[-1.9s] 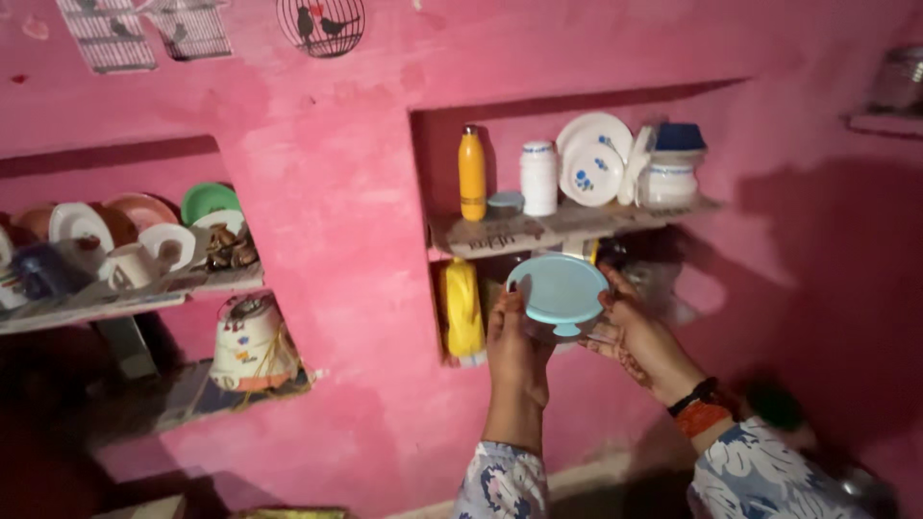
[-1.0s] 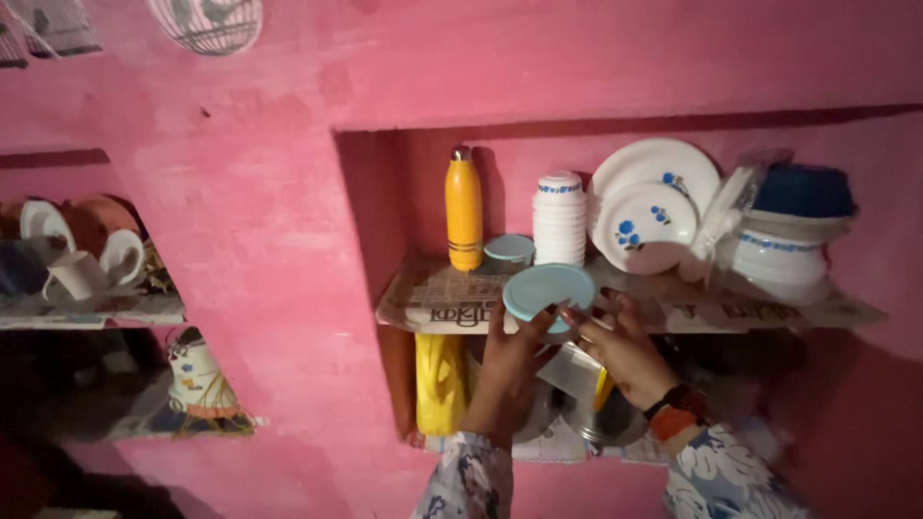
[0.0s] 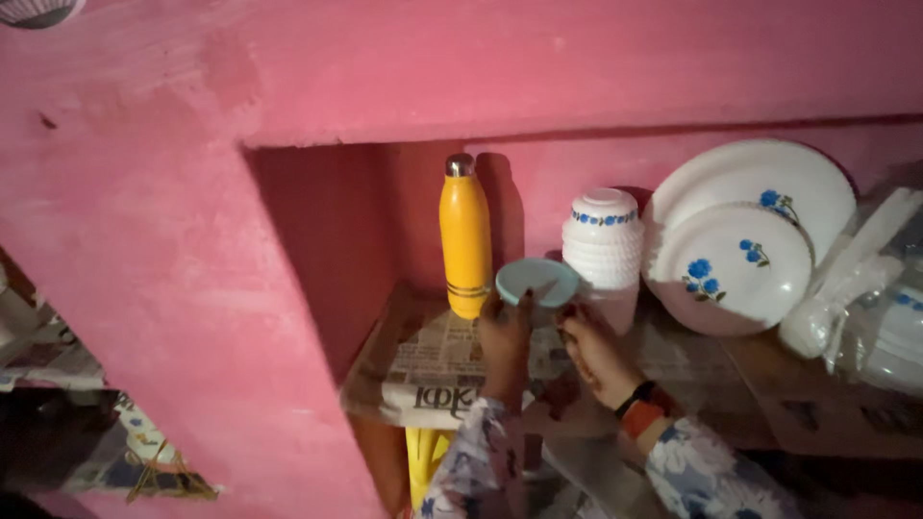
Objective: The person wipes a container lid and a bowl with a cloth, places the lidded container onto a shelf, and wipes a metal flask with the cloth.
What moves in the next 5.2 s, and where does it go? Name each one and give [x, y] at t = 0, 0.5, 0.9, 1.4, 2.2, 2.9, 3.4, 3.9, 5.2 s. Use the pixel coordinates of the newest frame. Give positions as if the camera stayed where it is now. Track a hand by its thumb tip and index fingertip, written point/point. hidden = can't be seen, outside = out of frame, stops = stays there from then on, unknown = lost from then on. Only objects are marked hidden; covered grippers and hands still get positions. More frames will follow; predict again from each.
clear container with light blue lid: [537, 290] [527, 277] [535, 273] [528, 272] [532, 271] [530, 277] [530, 277] [530, 277] hidden
left hand: [526, 298]/[514, 281] [497, 296]/[510, 299] [480, 279]/[506, 278] [482, 278]/[503, 269] [488, 282]/[510, 274] [491, 307]/[484, 299] [544, 359]/[558, 343] [569, 444]/[570, 413] outside
right hand: [565, 323]/[558, 293] [554, 309]/[542, 303] [566, 305]/[557, 296] [558, 329]/[550, 332] [559, 325]/[559, 303] [563, 346]/[563, 330] [626, 381]/[605, 341] [638, 448]/[605, 378] outside

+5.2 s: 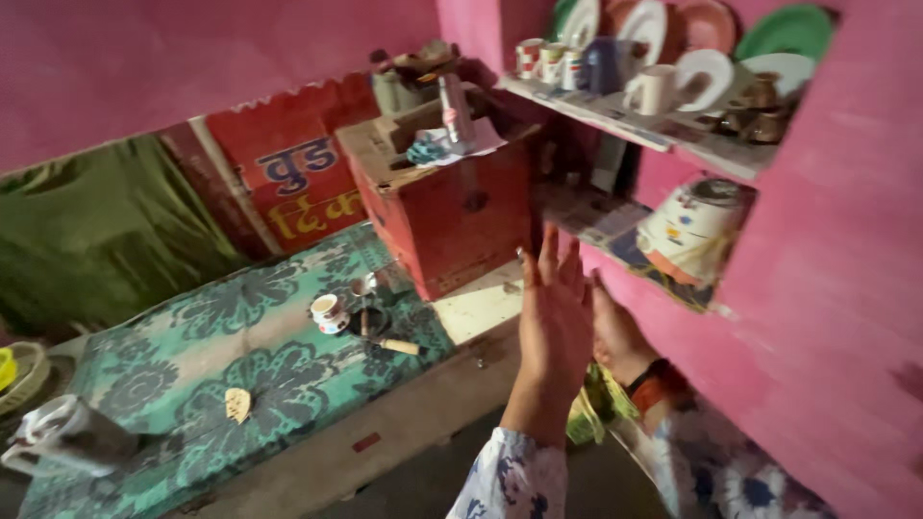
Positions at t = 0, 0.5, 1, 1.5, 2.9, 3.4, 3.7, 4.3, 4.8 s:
turquoise cloth: [425, 150] [425, 150] [425, 150] [425, 150] [428, 172] [392, 163] [346, 170] [380, 180] [492, 122]
left hand: [525, 273]/[550, 246] [443, 179]/[470, 171] [380, 169]/[392, 163] [357, 161]/[369, 156] [416, 177]/[409, 168] [376, 153]/[370, 144] [322, 151]/[319, 151] [352, 162]/[347, 164] [444, 123]/[424, 110]
right hand: [601, 265]/[557, 263] [465, 194]/[453, 176] [447, 169]/[445, 160] [437, 166]/[440, 158] [434, 179]/[428, 171] [400, 148]/[393, 143] [362, 158]/[354, 152] [386, 151]/[384, 158] [510, 81]/[501, 87]

